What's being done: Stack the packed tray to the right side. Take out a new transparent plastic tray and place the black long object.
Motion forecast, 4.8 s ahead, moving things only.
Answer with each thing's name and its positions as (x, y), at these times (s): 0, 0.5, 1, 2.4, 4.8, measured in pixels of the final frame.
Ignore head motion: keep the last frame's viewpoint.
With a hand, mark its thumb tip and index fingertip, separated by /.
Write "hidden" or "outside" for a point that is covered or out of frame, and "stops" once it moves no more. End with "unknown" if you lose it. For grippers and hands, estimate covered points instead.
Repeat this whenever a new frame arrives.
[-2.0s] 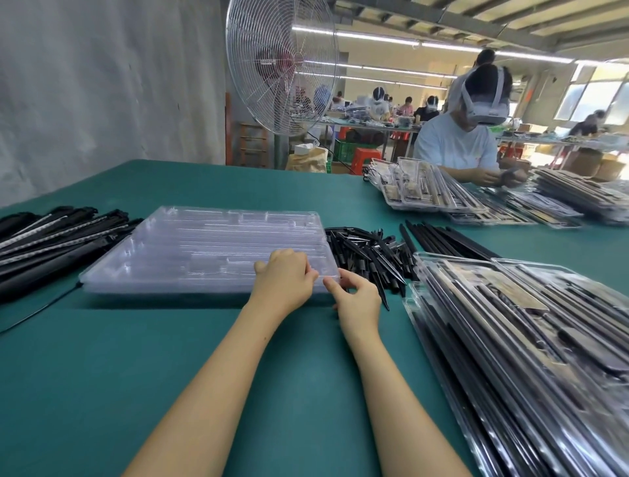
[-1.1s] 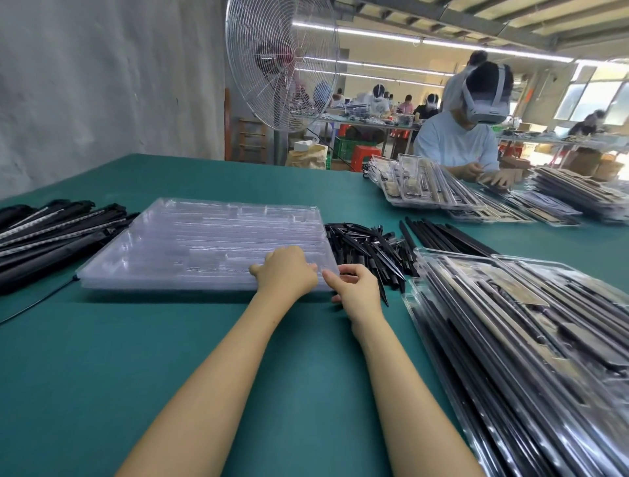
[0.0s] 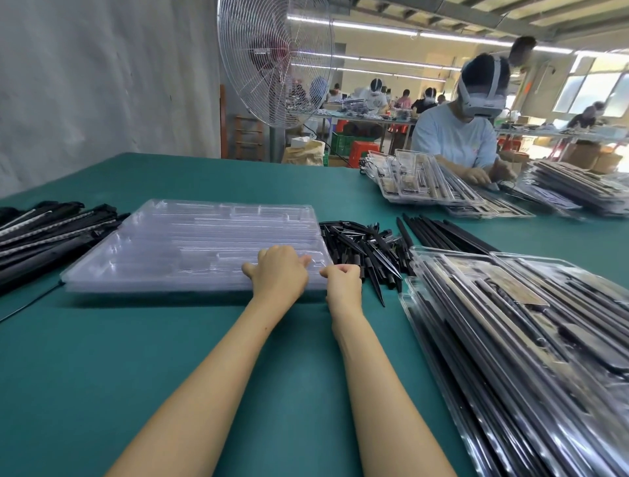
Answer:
left hand: (298, 248)/(290, 271) (313, 260)/(306, 265) (298, 230)/(294, 237) unknown
right hand: (324, 272)/(328, 269) (322, 264)/(330, 270) (317, 272)/(306, 264) unknown

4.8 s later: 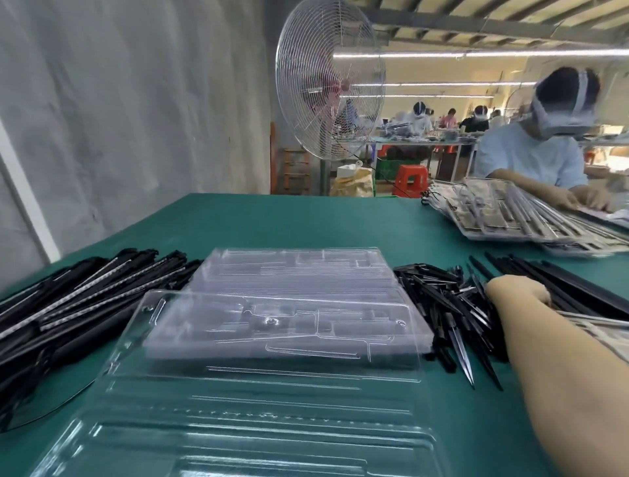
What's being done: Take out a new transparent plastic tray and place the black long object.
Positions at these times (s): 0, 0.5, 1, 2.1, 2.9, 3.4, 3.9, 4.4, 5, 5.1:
clear plastic clamshell tray: hidden hidden hidden outside (279, 471) (280, 450) (287, 442) (315, 449) (321, 445) (321, 445)
long black rod: (486, 273) hidden hidden (388, 428) outside outside outside stops
black pointed stake: hidden hidden hidden hidden hidden hidden hidden (429, 410) outside outside

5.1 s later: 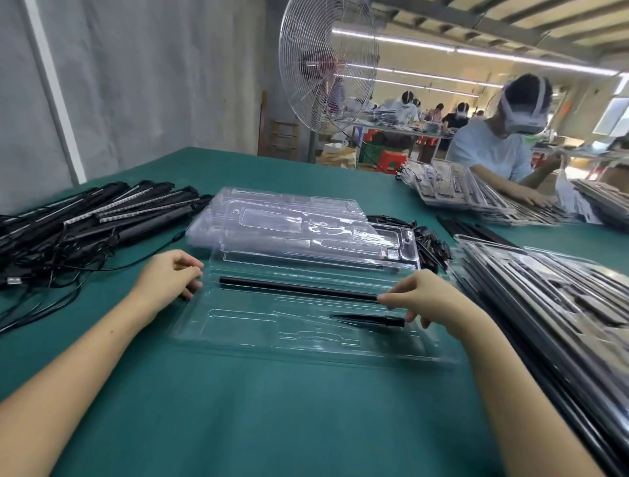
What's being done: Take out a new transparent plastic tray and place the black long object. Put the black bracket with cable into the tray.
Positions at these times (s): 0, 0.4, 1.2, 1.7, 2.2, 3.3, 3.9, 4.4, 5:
black pointed stake: (371, 320) (359, 320) (357, 318) stops
black LED bracket with cable: hidden (127, 234) (127, 234) (128, 235) (115, 224) (454, 129) (439, 161) (427, 187) (361, 243)
left hand: (194, 270)/(200, 270) (197, 270)/(202, 270) (134, 250)/(110, 218) (140, 244)/(133, 227) (112, 224)/(117, 220) (306, 181)/(299, 160) (229, 276)/(210, 290) (206, 305)/(146, 373) (262, 209)/(267, 222)
right hand: (375, 298)/(383, 303) (370, 316)/(367, 311) (376, 300)/(376, 309) (376, 298)/(375, 309) (376, 298)/(375, 309) (428, 108)/(413, 125) unknown

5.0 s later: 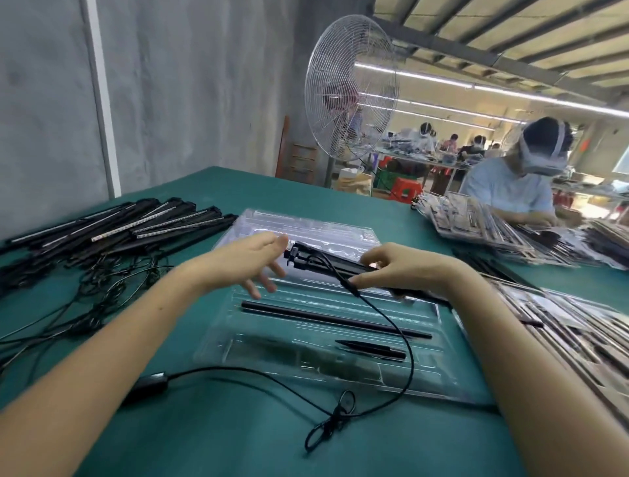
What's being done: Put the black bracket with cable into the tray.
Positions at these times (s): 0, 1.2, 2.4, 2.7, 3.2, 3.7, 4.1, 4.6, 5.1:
black LED bracket with cable: (383, 278) (322, 328) (324, 332) (325, 334) (324, 336) (323, 336) (324, 335) (324, 335) (321, 330)
left hand: (291, 239)/(293, 250) (245, 307)/(262, 297) (251, 319)/(255, 310) (256, 311)/(258, 310) (257, 315)/(250, 307) (259, 318)/(252, 309) (260, 317)/(253, 311) (259, 317)/(253, 311) (252, 318)/(260, 305)
right hand: (343, 281)/(362, 286) (362, 324)/(355, 321) (387, 358)/(393, 340) (400, 339)/(399, 338) (432, 344)/(428, 344) (434, 343)/(424, 344) (396, 331)/(383, 331) (384, 359)/(380, 330) (354, 335)/(355, 333)

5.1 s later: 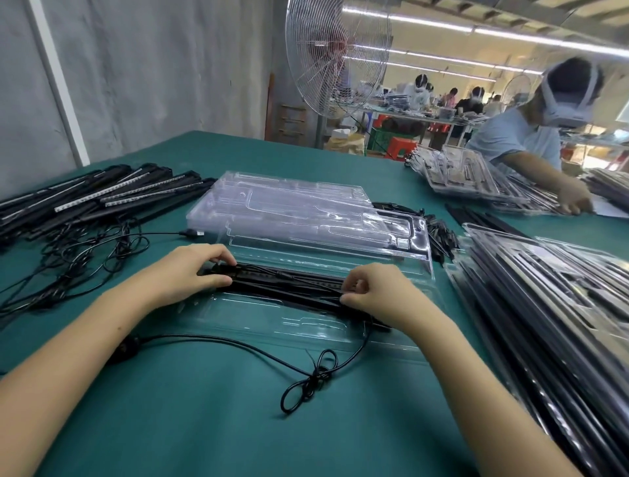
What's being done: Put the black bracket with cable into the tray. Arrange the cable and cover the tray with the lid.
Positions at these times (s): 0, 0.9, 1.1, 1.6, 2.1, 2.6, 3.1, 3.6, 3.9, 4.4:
left hand: (232, 282)/(238, 268) (232, 277)/(264, 271) (231, 279)/(260, 277) (230, 277)/(261, 277) (230, 279)/(261, 275) (228, 278)/(261, 274) (230, 277)/(261, 272) (229, 278)/(261, 273) (229, 279)/(260, 276) (219, 277)/(250, 273)
right hand: (338, 293)/(340, 291) (374, 291)/(350, 300) (371, 294)/(346, 302) (300, 385)/(294, 371) (451, 287)/(464, 284) (314, 375)/(311, 354) (312, 319)/(319, 317) (318, 330)/(319, 319) (352, 305)/(338, 300) (425, 349)/(410, 320)

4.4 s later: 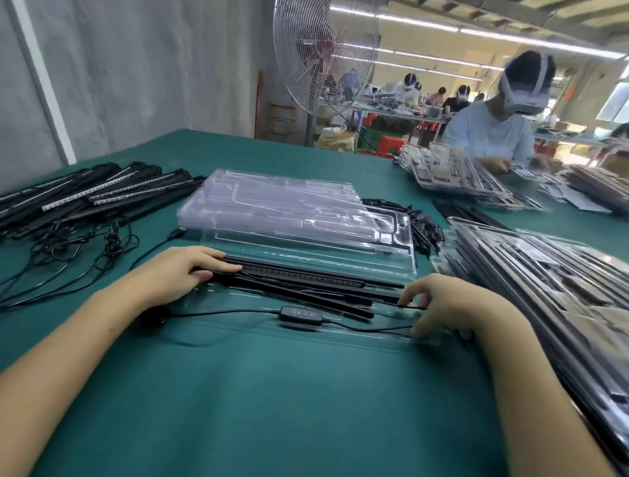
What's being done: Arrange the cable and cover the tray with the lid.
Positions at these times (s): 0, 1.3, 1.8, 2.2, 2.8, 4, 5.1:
left hand: (211, 272)/(242, 268) (259, 267)/(284, 268) (282, 300)/(291, 281) (286, 308)/(300, 286) (287, 304)/(298, 277) (372, 311)/(378, 282) (364, 306)/(403, 280)
right hand: (411, 337)/(397, 310) (415, 304)/(410, 309) (419, 295)/(400, 307) (378, 295)/(370, 309) (400, 275)/(391, 270) (389, 317)/(378, 291) (384, 304)/(388, 299)

